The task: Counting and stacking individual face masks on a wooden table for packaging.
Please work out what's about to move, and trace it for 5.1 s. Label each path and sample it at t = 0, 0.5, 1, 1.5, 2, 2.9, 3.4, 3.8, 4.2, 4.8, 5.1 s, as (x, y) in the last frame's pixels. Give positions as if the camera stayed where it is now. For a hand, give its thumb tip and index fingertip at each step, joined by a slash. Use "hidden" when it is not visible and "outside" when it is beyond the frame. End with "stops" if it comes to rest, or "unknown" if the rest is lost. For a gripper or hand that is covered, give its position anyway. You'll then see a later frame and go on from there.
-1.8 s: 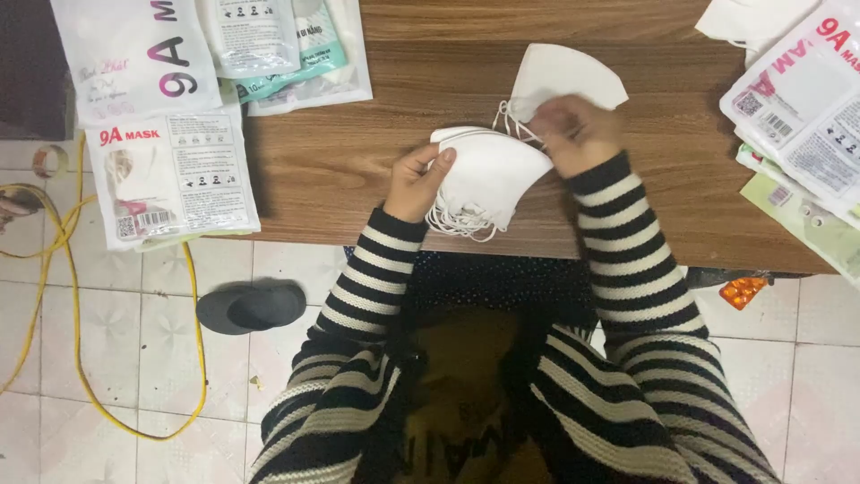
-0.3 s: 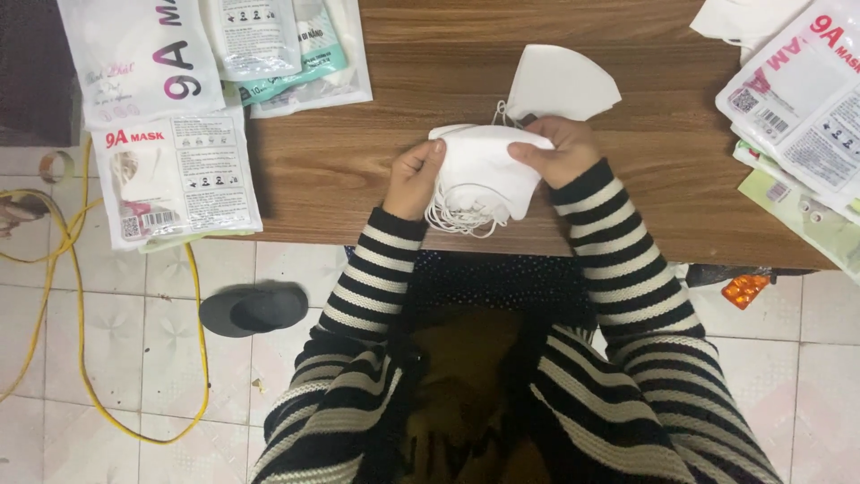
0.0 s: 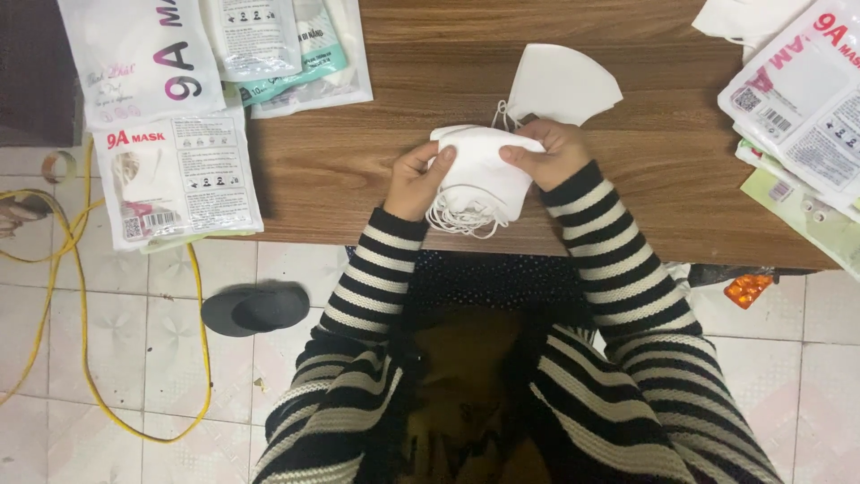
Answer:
stack of white face masks: (481, 180) (486, 175) (486, 173) (480, 178) (482, 181) (489, 175) (482, 173) (472, 183) (473, 192) (331, 189) (437, 172)
white folded face mask: (562, 83) (556, 87) (553, 85) (489, 166) (489, 170) hidden hidden hidden hidden hidden hidden
white folded face mask: hidden hidden hidden (553, 77) (553, 77) (549, 80) (605, 57) (498, 185) (483, 195) hidden hidden
small bunch of white face masks: hidden hidden hidden hidden hidden hidden hidden hidden hidden (455, 176) (520, 125)
left hand: (452, 146)/(458, 141) (452, 152)/(462, 145) (450, 148)/(460, 143) (441, 141)/(456, 145) (457, 149)/(462, 142) (459, 156)/(468, 147) (445, 162)/(452, 146) (435, 161)/(443, 145) (444, 174)/(448, 153) (326, 171)/(336, 137) (401, 150)/(415, 135)
right hand: (500, 145)/(512, 147) (570, 83)/(602, 42) (592, 59)/(601, 55) (507, 139)/(519, 125) (500, 140)/(507, 132) (572, 89)/(610, 57) (650, 55)/(660, 53) (528, 162)/(537, 150) (501, 173)/(510, 164) (464, 167)/(492, 116) (536, 122)/(565, 82)

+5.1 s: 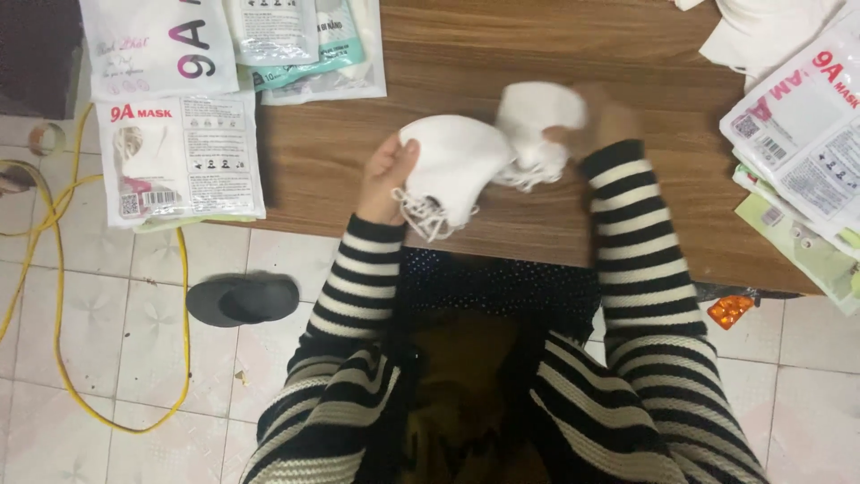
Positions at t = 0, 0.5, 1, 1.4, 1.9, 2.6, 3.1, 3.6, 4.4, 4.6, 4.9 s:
stack of white face masks: (450, 168) (491, 104) (482, 97) (482, 97) (485, 111) (477, 108) (487, 115) (491, 114) (497, 103) stops
small bunch of white face masks: (537, 128) (586, 64) (571, 49) (556, 33) (556, 33) (556, 33) (556, 33) (556, 33) (576, 49) stops
white folded face mask: hidden hidden (582, 75) (573, 99) (516, 100) (539, 73) (510, 109) (502, 106) hidden hidden hidden
left hand: (417, 143)/(431, 131) (464, 76)/(472, 63) (451, 70)/(457, 63) (453, 76)/(464, 67) (463, 72)/(476, 63) (465, 74)/(473, 63) (472, 80)/(481, 68) (484, 90)/(484, 66) (465, 88)/(481, 74) stops
right hand: (546, 129)/(576, 93) (628, 56)/(659, 36) (624, 47)/(636, 45) (602, 70)/(617, 62) (553, 68)/(565, 70) (592, 53)/(606, 53) (538, 74)/(551, 75) (533, 72)/(542, 71) (619, 74)/(657, 39) (633, 63)/(652, 46) (631, 64)/(652, 46)

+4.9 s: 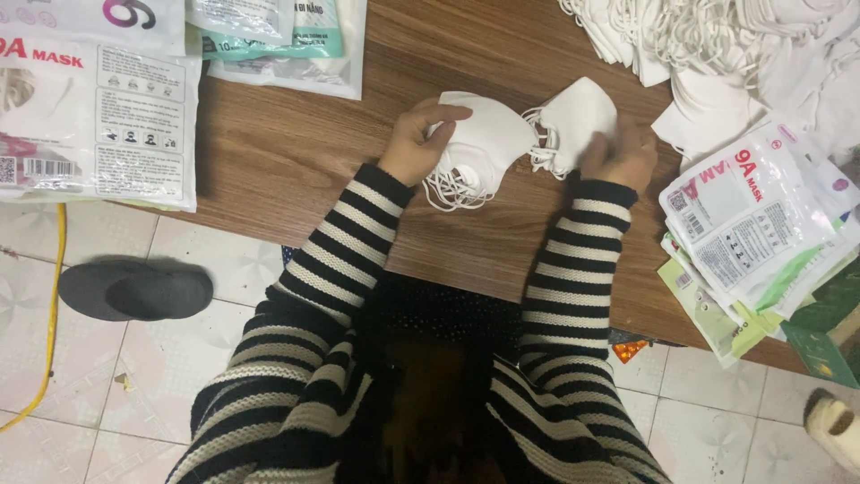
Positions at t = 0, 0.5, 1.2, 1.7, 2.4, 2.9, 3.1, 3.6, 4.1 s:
white folded face mask: hidden hidden (587, 110) (485, 155) hidden hidden hidden hidden hidden
white folded face mask: hidden hidden hidden hidden (577, 122) (596, 113) (600, 124) (492, 152) (488, 152)
right hand: (601, 131)/(622, 119) (601, 135)/(622, 125) (624, 124)/(630, 133) (505, 146)/(519, 129) (587, 136)/(622, 120) (629, 122)/(634, 124) (632, 127)/(639, 124) (530, 131)/(538, 120) (519, 132)/(527, 125)

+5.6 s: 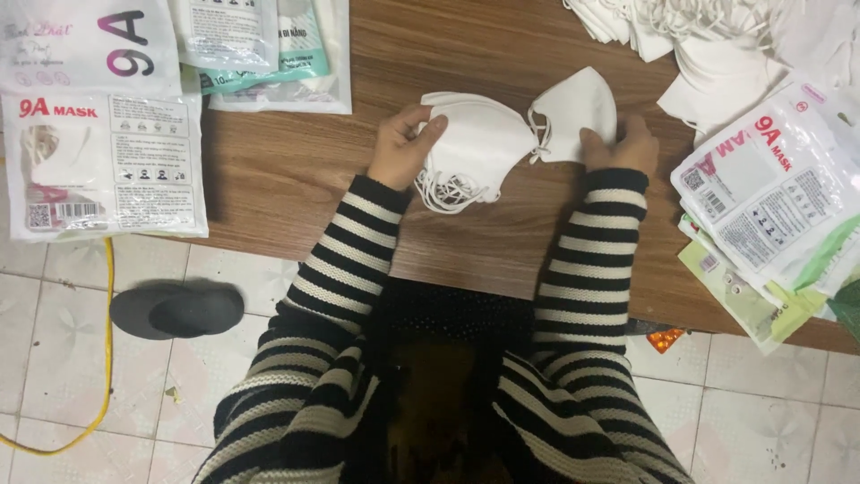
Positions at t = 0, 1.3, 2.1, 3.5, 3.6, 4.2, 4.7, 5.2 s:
stack of white face masks: (473, 145) (470, 154) (469, 153) (440, 119) (446, 125) (449, 132) (444, 138) (451, 140)
white folded face mask: (574, 113) (489, 153) (486, 152) hidden hidden hidden hidden hidden
small bunch of white face masks: hidden hidden hidden (527, 108) (527, 111) (528, 110) (504, 111) (504, 111)
white folded face mask: hidden hidden hidden hidden hidden (554, 99) (485, 139) (463, 134)
left hand: (441, 116)/(446, 113) (444, 111)/(456, 103) (444, 110)/(454, 100) (401, 91)/(407, 79) (412, 94)/(415, 83) (416, 99)/(421, 90) (421, 98)/(432, 89) (427, 103)/(441, 94)
right hand: (593, 132)/(619, 120) (510, 135)/(523, 121) (517, 123)/(523, 121) (566, 111)/(569, 105) (572, 99)/(583, 92) (570, 109)/(589, 103) (503, 120)/(515, 121) (488, 114)/(498, 124)

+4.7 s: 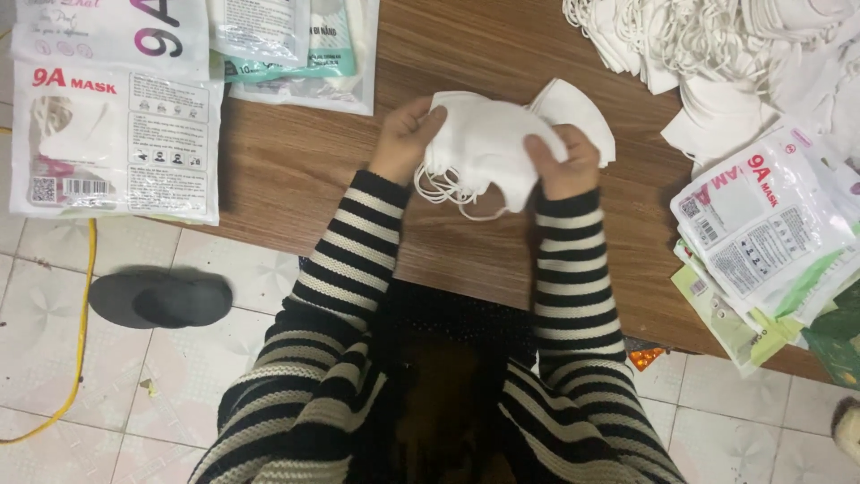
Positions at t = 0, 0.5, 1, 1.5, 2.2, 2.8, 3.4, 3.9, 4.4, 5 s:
stack of white face masks: (464, 145) (469, 149) (472, 150) (469, 141) (468, 152) (471, 160) (456, 115) (464, 139) (468, 158) (471, 159)
white folded face mask: (503, 151) (483, 143) hidden hidden hidden hidden hidden hidden hidden hidden
white folded face mask: hidden hidden (569, 121) (577, 123) (489, 150) (480, 156) hidden hidden hidden hidden
white folded face mask: hidden hidden hidden hidden hidden hidden (568, 117) (588, 119) (489, 155) (488, 151)
left hand: (446, 105)/(456, 97) (452, 110)/(464, 103) (450, 117)/(461, 108) (443, 110)/(449, 98) (450, 110)/(459, 99) (467, 124)/(470, 110) (417, 92)/(426, 77) (439, 107)/(446, 97) (460, 115)/(468, 109) (460, 122)/(468, 109)
right hand: (522, 134)/(533, 136) (508, 126)/(516, 137) (586, 116)/(612, 104) (602, 129)/(622, 123) (525, 136)/(534, 131) (509, 136)/(520, 133) (576, 132)/(611, 108) (616, 120)/(627, 117) (512, 137)/(520, 130) (514, 132)/(522, 131)

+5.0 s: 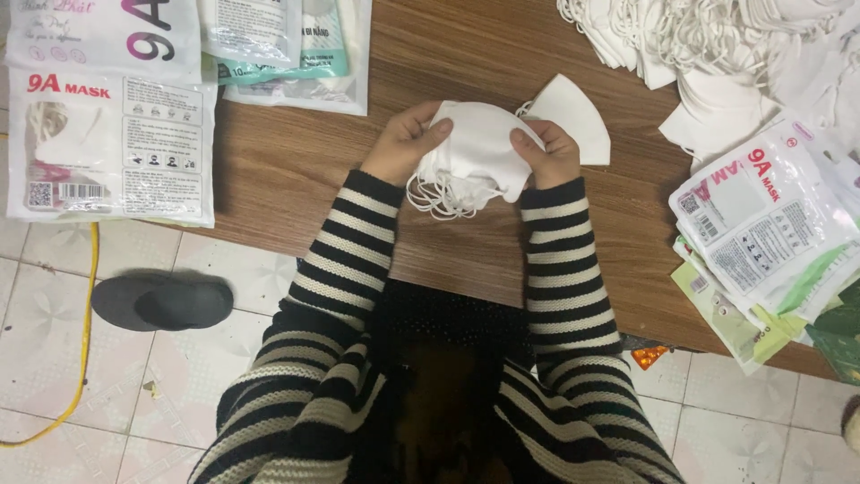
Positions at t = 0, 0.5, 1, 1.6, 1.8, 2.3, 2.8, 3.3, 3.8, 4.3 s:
stack of white face masks: (468, 156) (465, 158) (454, 122) (463, 137) (463, 142) (469, 155) (470, 159) (472, 162) (474, 149) (469, 141)
white folded face mask: hidden hidden (564, 116) (579, 114) (574, 125) (489, 150) (553, 164) (488, 157) hidden hidden
white folded face mask: hidden hidden hidden hidden hidden hidden hidden hidden (569, 119) (599, 101)
left hand: (456, 119)/(464, 105) (459, 126)/(464, 106) (420, 100)/(425, 76) (434, 116)/(450, 106) (438, 114)/(454, 105) (451, 113)/(461, 122) (452, 119)/(458, 131) (457, 121)/(463, 132) (453, 116)/(461, 117) (439, 111)/(444, 94)
right hand: (511, 128)/(520, 127) (498, 133)/(507, 133) (568, 130)/(610, 109) (605, 120)/(620, 120) (610, 121)/(619, 118) (518, 129)/(528, 120) (585, 125)/(586, 126) (527, 125)/(529, 127) (584, 133)/(614, 119) (639, 120)/(641, 126)

